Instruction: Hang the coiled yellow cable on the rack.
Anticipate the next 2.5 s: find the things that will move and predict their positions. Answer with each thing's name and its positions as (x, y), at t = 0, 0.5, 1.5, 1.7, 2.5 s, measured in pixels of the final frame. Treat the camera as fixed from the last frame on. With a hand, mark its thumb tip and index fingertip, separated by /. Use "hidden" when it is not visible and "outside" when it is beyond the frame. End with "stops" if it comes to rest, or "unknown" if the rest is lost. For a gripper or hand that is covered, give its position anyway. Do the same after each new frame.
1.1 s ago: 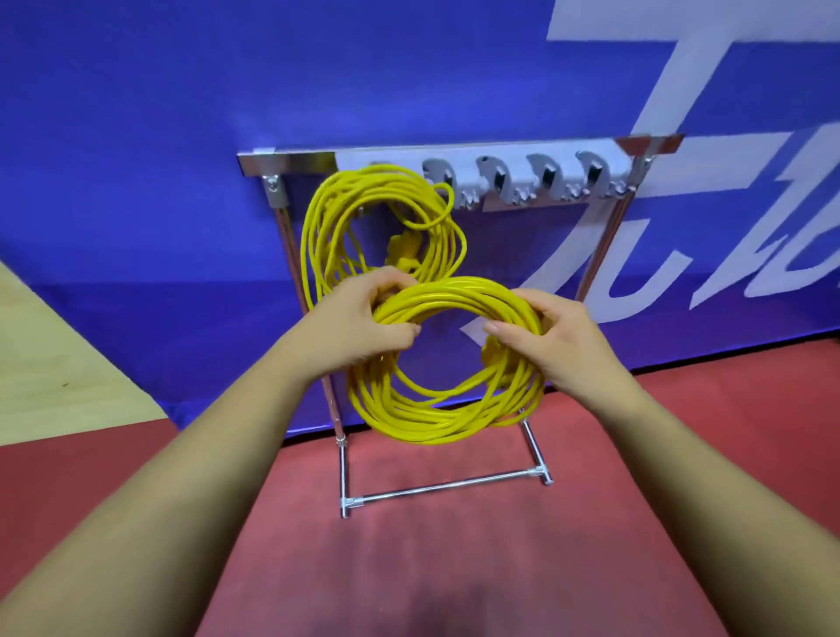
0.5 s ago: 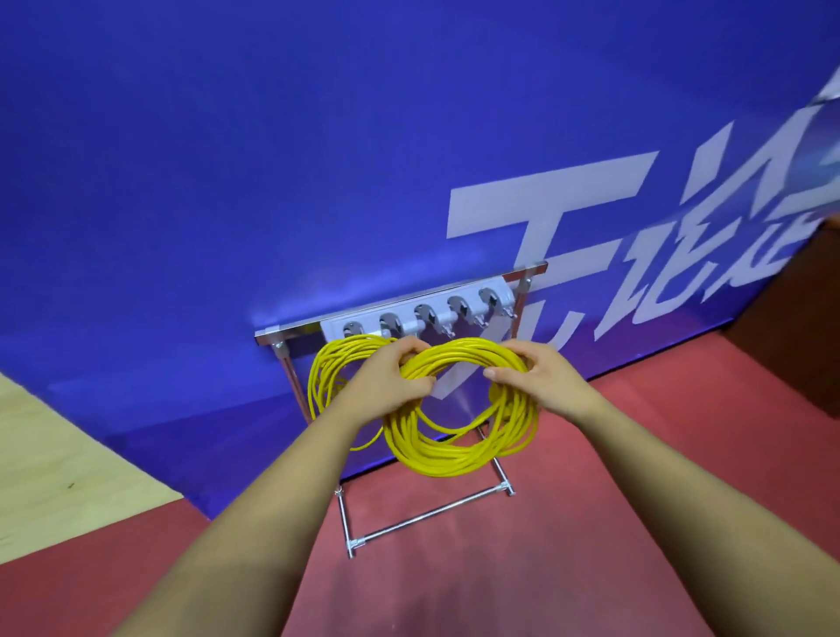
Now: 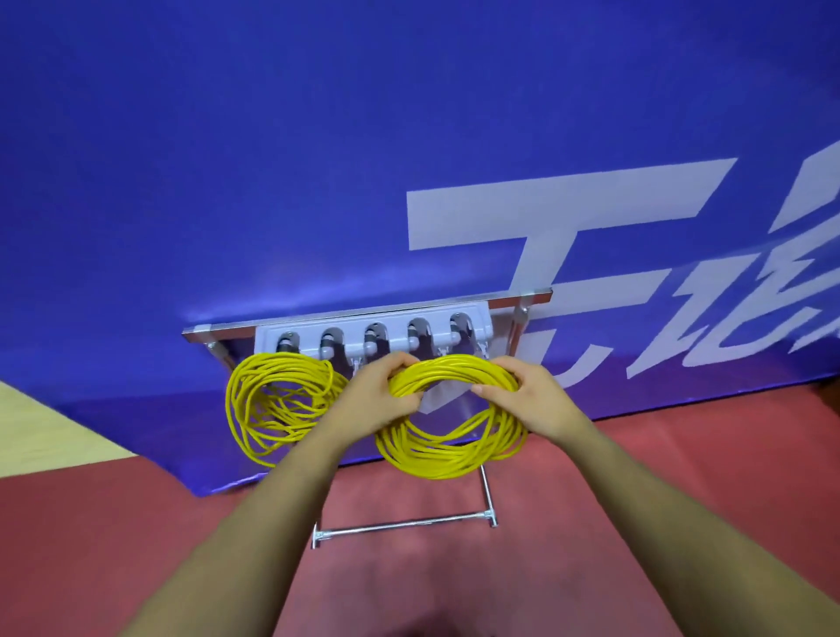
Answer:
coiled yellow cable: (450, 416) (473, 370) (467, 369) stops
left hand: (417, 398)/(424, 373) (446, 363)/(443, 340) (449, 359)/(444, 339) (450, 354)/(446, 332) (441, 358)/(446, 336)
right hand: (473, 387)/(476, 382) (490, 350)/(495, 336) (486, 355)/(490, 339) (488, 355)/(490, 338) (494, 354)/(492, 344)

